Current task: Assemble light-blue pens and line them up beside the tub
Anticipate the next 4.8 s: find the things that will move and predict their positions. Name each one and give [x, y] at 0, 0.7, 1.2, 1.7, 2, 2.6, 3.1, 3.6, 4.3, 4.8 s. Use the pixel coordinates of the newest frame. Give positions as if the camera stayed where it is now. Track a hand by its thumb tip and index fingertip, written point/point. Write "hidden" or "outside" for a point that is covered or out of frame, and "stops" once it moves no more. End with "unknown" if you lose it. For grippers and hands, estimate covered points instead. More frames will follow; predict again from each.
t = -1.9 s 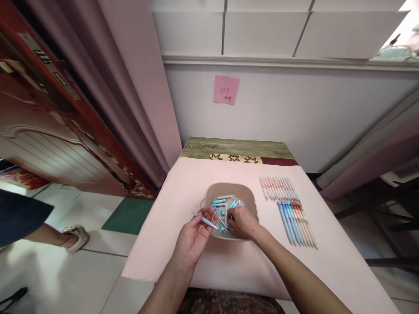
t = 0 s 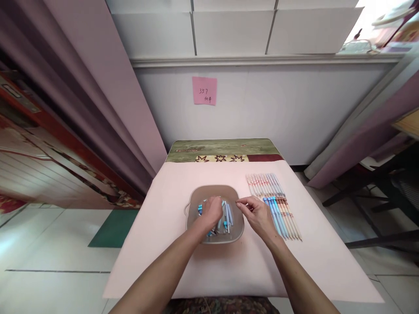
light-blue pen (upper body with blue end): hidden [194, 204] [181, 222] [181, 229] [181, 221] [202, 224] [197, 258] [209, 267] [213, 274] [214, 269]
small white pen plunger: hidden hidden hidden hidden [217, 203] [207, 233] [213, 259] [225, 259] [219, 266] [221, 263]
left hand: [225, 200]/[223, 198] [195, 206]/[196, 203] [181, 227]/[181, 221] [184, 233]/[184, 225] [182, 225]/[182, 218] [197, 231]/[198, 227] [199, 260]/[197, 251] [208, 269]/[208, 254] [214, 282]/[211, 274] [216, 280]/[215, 267]
right hand: [239, 203]/[237, 204] [237, 208]/[232, 210] [227, 216]/[226, 213] [224, 217]/[221, 216] [217, 207]/[217, 205] [209, 238]/[209, 230] [216, 261]/[218, 256] [228, 264]/[231, 247] [225, 270]/[223, 255] [225, 273]/[222, 257]

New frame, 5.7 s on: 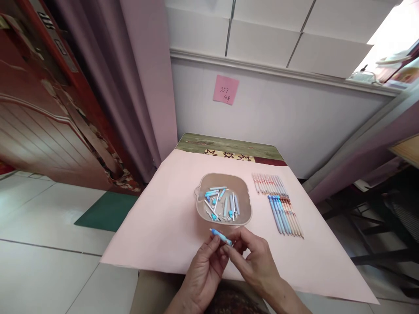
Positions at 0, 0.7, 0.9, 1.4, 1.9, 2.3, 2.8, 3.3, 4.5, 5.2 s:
light-blue pen (upper body with blue end): [221, 236] [209, 233] [207, 232] [203, 215] [222, 223] [220, 226] [218, 227] [216, 227] [210, 240] [208, 245]
pale blue lower pen barrel: [236, 204] [236, 211] [236, 214] [236, 222] [237, 227] [236, 231] [233, 232] [227, 232] [215, 257] [211, 263]
left hand: [219, 237]/[218, 234] [207, 236]/[208, 233] [205, 234]/[206, 231] [203, 216]/[204, 214] [212, 220]/[209, 217] [212, 224]/[208, 219] [210, 223]/[206, 219] [211, 225]/[206, 217] [209, 229]/[205, 226] [211, 228]/[207, 221]
right hand: [228, 249]/[227, 243] [230, 204]/[233, 207] [233, 203]/[234, 205] [241, 225]/[235, 221] [240, 230]/[233, 224] [237, 233]/[236, 229] [233, 233]/[234, 235] [234, 235]/[234, 233] [222, 236]/[222, 252] [227, 198]/[225, 200]

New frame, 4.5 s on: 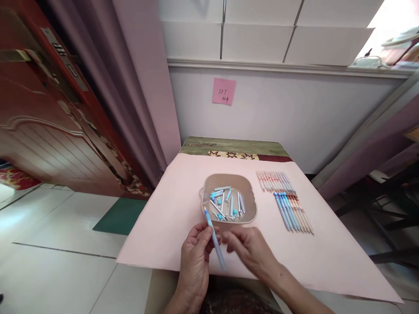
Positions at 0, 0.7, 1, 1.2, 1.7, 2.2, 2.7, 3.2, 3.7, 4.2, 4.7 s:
light-blue pen (upper body with blue end): [214, 237] [213, 239] [209, 235] [208, 235] [213, 240] [226, 253] [226, 259] [220, 244] [264, 213] [280, 203] [280, 200]
pale blue lower pen barrel: [219, 254] [216, 260] [211, 256] [211, 255] [215, 260] [224, 275] [223, 282] [226, 263] [267, 229] hidden hidden
small blue pen cap: hidden hidden hidden hidden [215, 189] [224, 209] [226, 215] [209, 215] [256, 190] hidden hidden
left hand: [212, 227]/[209, 225] [214, 226]/[211, 220] [209, 223]/[209, 219] [209, 224]/[209, 221] [216, 227]/[216, 224] [228, 239]/[226, 234] [229, 243]/[227, 238] [219, 236]/[217, 230] [225, 237]/[217, 227] [221, 242]/[216, 236] [214, 224]/[214, 213]
right hand: [225, 233]/[227, 249] [230, 197]/[229, 199] [223, 197]/[222, 198] [214, 197]/[214, 197] [216, 192]/[213, 192] [227, 207]/[223, 206] [227, 215]/[223, 213] [228, 238]/[230, 239] [267, 228]/[267, 230] [283, 214]/[282, 215] [281, 209]/[284, 215]

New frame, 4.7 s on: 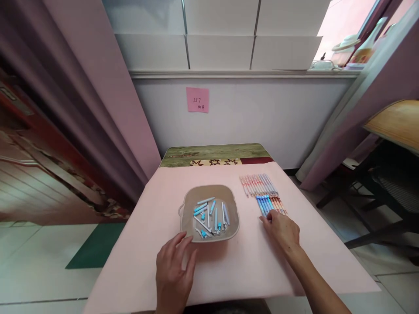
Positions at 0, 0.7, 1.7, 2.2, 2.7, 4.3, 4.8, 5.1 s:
light-blue pen (upper body with blue end): [262, 208] [245, 205] stops
pale aqua lower pen barrel: hidden hidden hidden hidden hidden [171, 230] [171, 227] [183, 213]
white pen refill: hidden hidden hidden hidden hidden hidden [203, 194] [189, 183]
left hand: [193, 252]/[192, 238] [194, 231]/[202, 228] [160, 242]/[164, 236] [167, 229]/[172, 226] [173, 233]/[177, 232] [170, 221]/[174, 218] [172, 221]/[175, 217] [186, 216]/[188, 212]
right hand: [265, 217]/[269, 222] [228, 206]/[228, 209] [203, 197]/[200, 199] [207, 193]/[206, 197] [204, 207]/[202, 210] [210, 205]/[209, 203] [205, 197]/[207, 199] [188, 181]/[193, 187]

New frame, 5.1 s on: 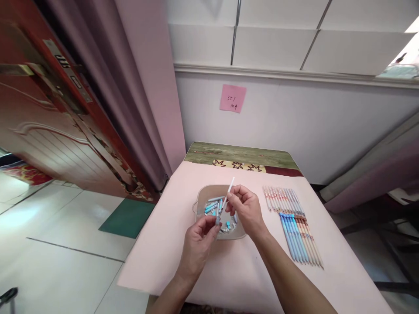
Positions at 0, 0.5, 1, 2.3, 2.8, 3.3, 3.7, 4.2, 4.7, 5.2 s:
pale aqua lower pen barrel: [217, 222] [217, 223] [208, 220] [220, 221] [220, 222] [237, 204] [227, 205] [232, 210] [233, 212] [233, 214]
white pen refill: [228, 194] [225, 199] [228, 198] [232, 205] [225, 215] [244, 195] [231, 194] [230, 199] hidden hidden
left hand: [221, 227]/[221, 222] [221, 228]/[222, 223] [222, 218]/[221, 221] [226, 221]/[230, 219] [224, 223]/[230, 216] [218, 215]/[219, 214] [223, 221]/[222, 227] [192, 239]/[193, 237] [190, 243]/[192, 242] [191, 242]/[193, 241]
right hand: [229, 193]/[230, 198] [224, 198]/[227, 203] [227, 200]/[229, 205] [231, 209]/[229, 209] [222, 225]/[219, 216] [243, 195]/[243, 198] [228, 204]/[229, 200] [231, 203]/[233, 197] [229, 209]/[231, 204] [227, 206]/[225, 207]

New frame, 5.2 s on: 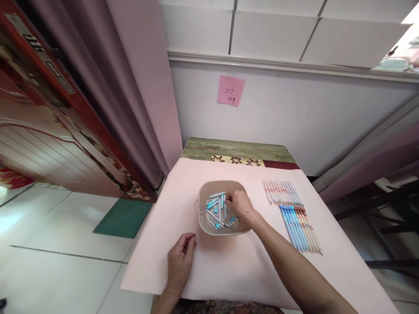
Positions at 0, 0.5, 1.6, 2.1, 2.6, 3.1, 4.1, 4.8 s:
turquoise upper pen body: hidden hidden hidden [213, 243] [197, 241] [195, 240] [215, 226] [208, 232]
left hand: [195, 240]/[196, 239] [195, 240]/[197, 238] [194, 240]/[194, 237] [214, 238]/[216, 237] [195, 238]/[197, 237] [196, 239]/[196, 236] [213, 227]/[214, 225] [207, 231]/[208, 230]
right hand: [229, 201]/[227, 202] [234, 201]/[232, 202] [221, 198]/[218, 198] [217, 253]/[216, 252] [239, 209]/[236, 210] [215, 224]/[212, 220] [224, 225]/[222, 224] [230, 220]/[225, 217]

